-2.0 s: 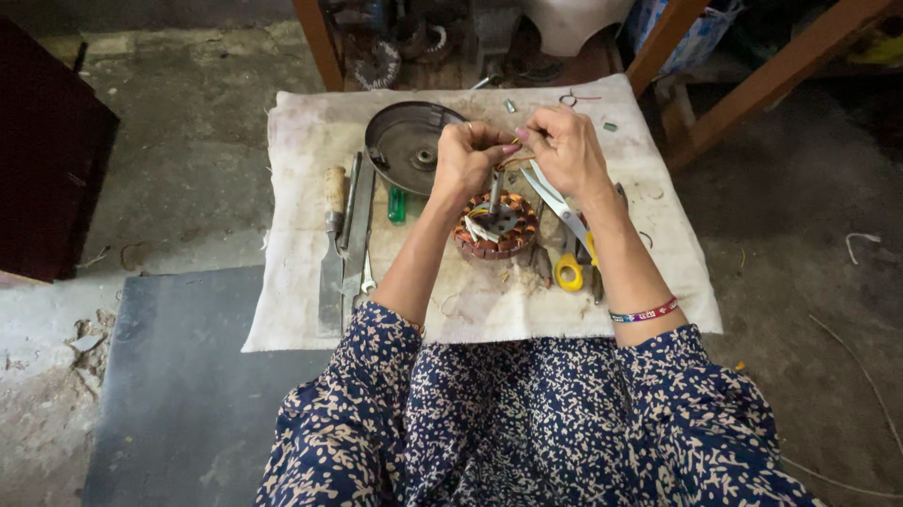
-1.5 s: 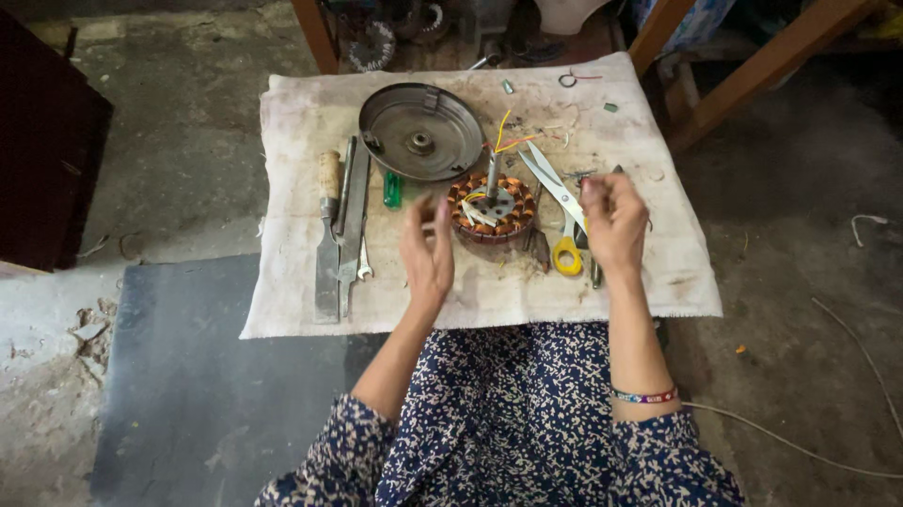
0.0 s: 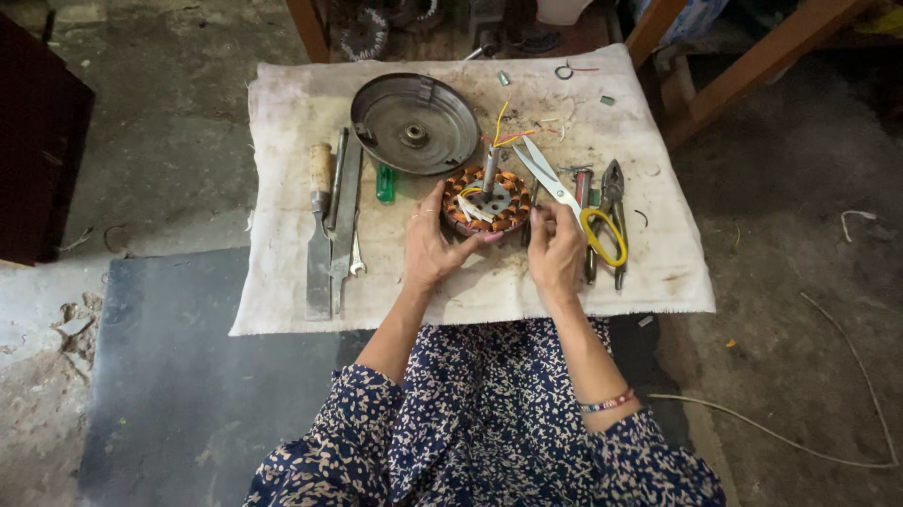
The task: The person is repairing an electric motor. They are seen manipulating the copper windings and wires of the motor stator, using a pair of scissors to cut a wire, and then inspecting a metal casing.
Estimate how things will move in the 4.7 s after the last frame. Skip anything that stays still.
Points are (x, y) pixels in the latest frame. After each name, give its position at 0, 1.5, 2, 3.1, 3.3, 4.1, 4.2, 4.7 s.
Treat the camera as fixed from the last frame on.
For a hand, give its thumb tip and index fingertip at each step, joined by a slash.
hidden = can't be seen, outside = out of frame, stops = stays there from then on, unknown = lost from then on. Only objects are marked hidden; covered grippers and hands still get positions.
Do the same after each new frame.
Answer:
copper-wound motor stator with shaft and wires: (487, 201) (494, 202) (517, 95) (517, 95) (517, 85) (524, 92) stops
round metal motor casing: (415, 125) (415, 125) (415, 125) (415, 125) (415, 125) (415, 120) (420, 127) (469, 192)
left hand: (488, 238)/(437, 183) (495, 253)/(430, 174) (495, 242)/(431, 168) (489, 235)/(435, 175) (488, 234)/(436, 177) (422, 155)/(415, 156) (425, 170)/(416, 166) (415, 205)/(399, 191)
right hand: (539, 214)/(547, 210) (494, 181)/(502, 178) (519, 78)/(523, 64) (516, 73)/(528, 60) (515, 67)/(522, 53) (551, 138)/(556, 116) (568, 169)/(569, 152) (533, 233)/(544, 208)

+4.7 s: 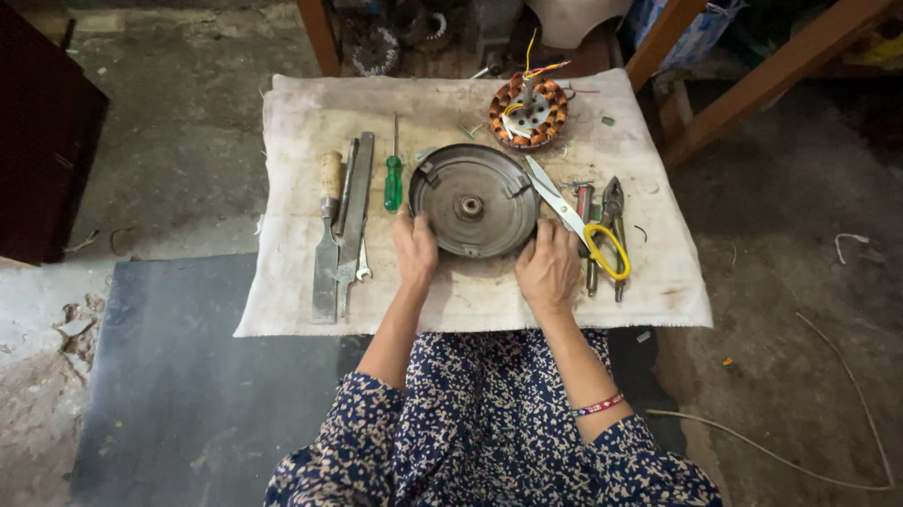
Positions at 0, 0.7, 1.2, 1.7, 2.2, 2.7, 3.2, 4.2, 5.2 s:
small dark folded piece of sandpaper: (546, 226) (561, 225) (503, 181) (514, 196) (508, 209) (519, 220) (502, 232) (492, 236) (542, 240)
left hand: (420, 213)/(404, 199) (428, 195)/(419, 177) (429, 195)/(422, 182) (430, 196)/(420, 181) (429, 197)/(416, 182) (429, 197)/(416, 183) (431, 198)/(415, 182) (430, 198)/(417, 183) (498, 222)/(526, 193)
right hand: (532, 242)/(543, 218) (556, 231)/(568, 207) (509, 183)/(502, 176) (518, 194)/(514, 193) (517, 205)/(511, 204) (530, 215)/(525, 212) (511, 231)/(506, 230) (508, 234)/(497, 231) (546, 232)/(551, 226)

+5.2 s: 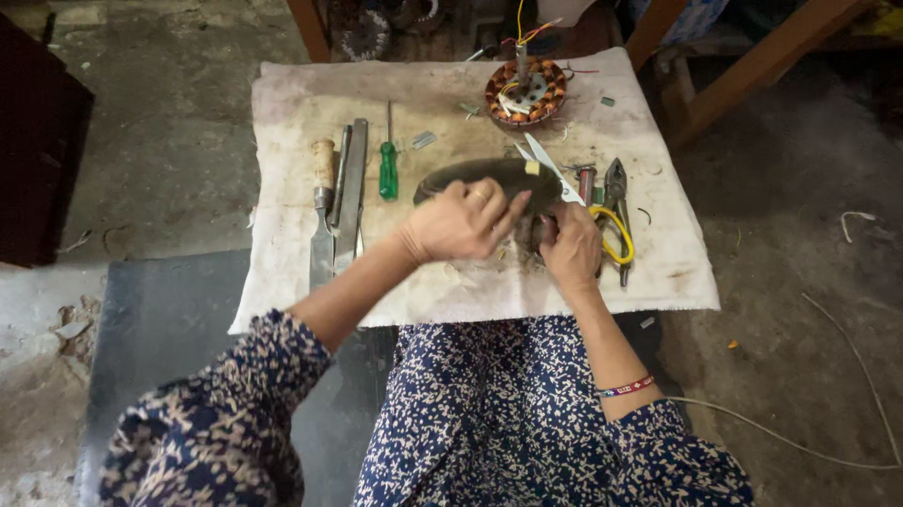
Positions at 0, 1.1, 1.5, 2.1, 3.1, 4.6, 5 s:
round metal motor casing: (487, 187) (463, 206) (470, 205) (458, 193) stops
yellow-handled scissors: (573, 197) (573, 197) (573, 197) (566, 189) (557, 213) (524, 235) (525, 230)
small dark folded piece of sandpaper: (542, 228) (583, 228) (596, 169) (558, 179) stops
left hand: (495, 211)/(524, 179) (422, 230)/(384, 226) (414, 194)/(402, 184) (399, 200)/(386, 181) (410, 199)/(394, 182) stops
right hand: (546, 220)/(551, 213) (593, 190)/(591, 186) (604, 167)/(607, 157) (550, 221)/(571, 205) (565, 262)/(583, 224) (556, 279)/(570, 235) (556, 278)/(571, 234)

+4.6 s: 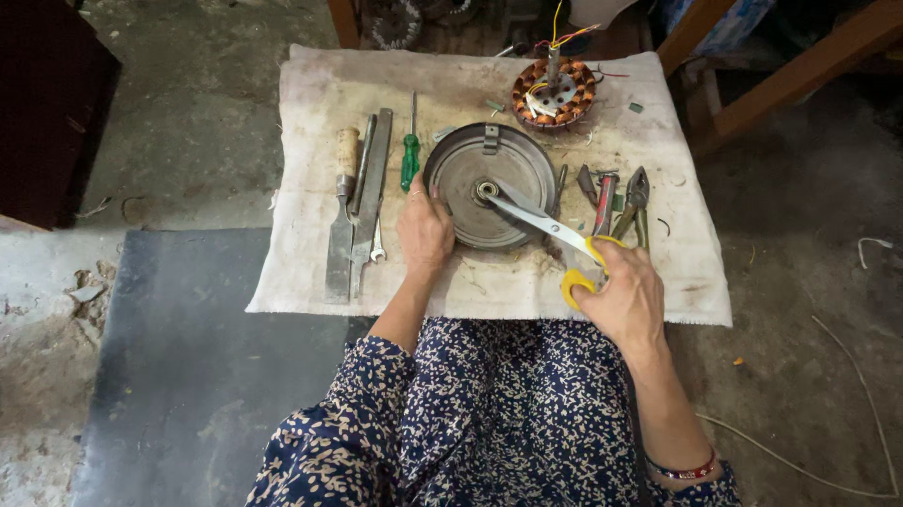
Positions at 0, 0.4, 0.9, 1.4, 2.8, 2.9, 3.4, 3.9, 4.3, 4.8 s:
yellow-handled scissors: (567, 237) (570, 231) (566, 234) (563, 233) (570, 237) (567, 235) (569, 237) (571, 198) (555, 193) (581, 225)
right hand: (578, 284)/(596, 240) (578, 283)/(597, 239) (577, 284)/(596, 242) (571, 283)/(590, 242) (580, 286)/(598, 250) (576, 285)/(594, 249) (577, 284)/(594, 249) (605, 229)/(601, 208) (583, 218)/(579, 199) (604, 258)/(611, 226)

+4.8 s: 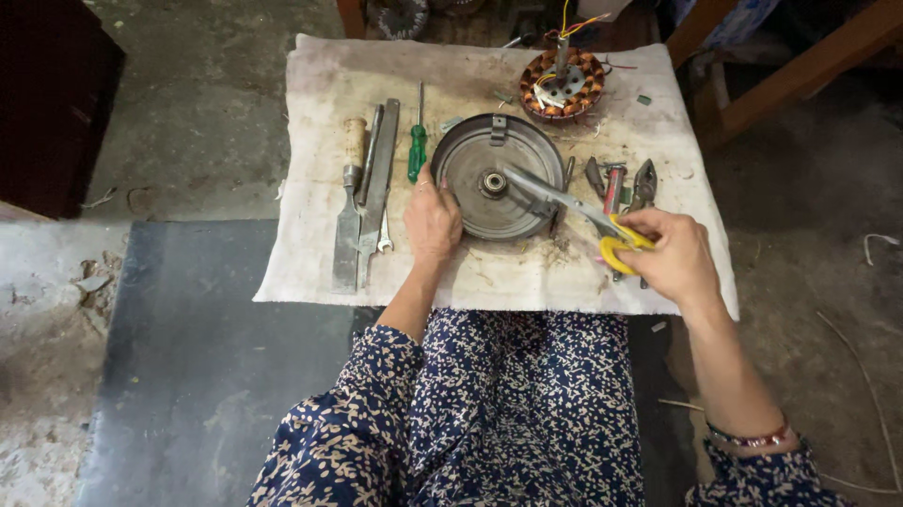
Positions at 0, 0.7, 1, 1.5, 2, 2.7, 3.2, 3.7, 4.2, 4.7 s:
round metal motor casing: (497, 176) (497, 176) (495, 176) (496, 176) (496, 173) (495, 174) (498, 173) (500, 174) (499, 157) (503, 159)
yellow-handled scissors: (588, 215) (597, 205) (596, 204) (588, 181) (600, 219) (649, 181) (647, 172) stops
left hand: (444, 182)/(427, 162) (444, 182)/(426, 162) (445, 182)/(427, 162) (443, 182)/(425, 160) (444, 179)/(426, 159) (449, 182)/(424, 160) (453, 181)/(425, 158) (454, 169)/(434, 178) (457, 195)/(447, 142) (453, 198)/(447, 147)
right hand: (610, 250)/(618, 218) (624, 250)/(631, 208) (624, 248)/(630, 209) (623, 223)/(621, 201) (615, 265)/(632, 231) (630, 214)/(661, 202) (596, 172)/(614, 158) (556, 185)/(576, 161) (561, 183)/(582, 160) (532, 189)/(560, 158)

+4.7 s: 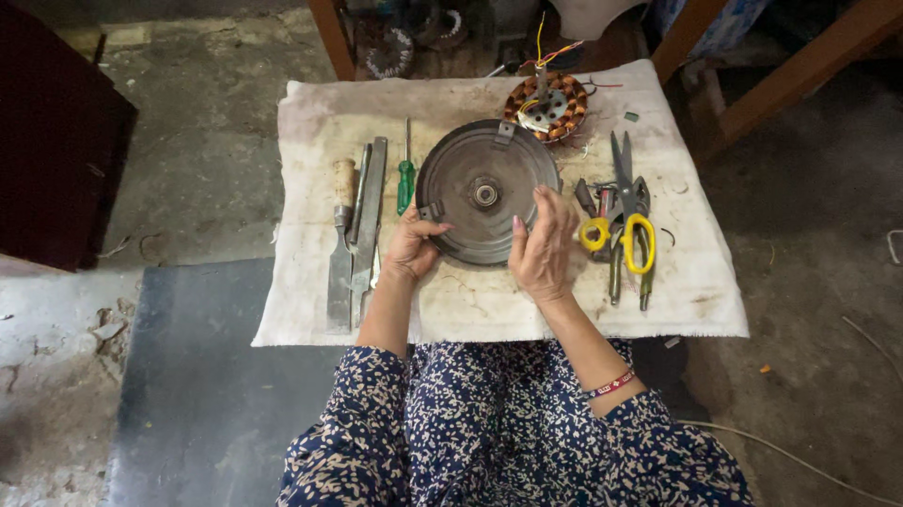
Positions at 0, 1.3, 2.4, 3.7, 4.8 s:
right hand: (515, 219)/(539, 188) (477, 223)/(492, 188) (469, 229)/(486, 187) (466, 232)/(483, 192) (474, 223)/(495, 190)

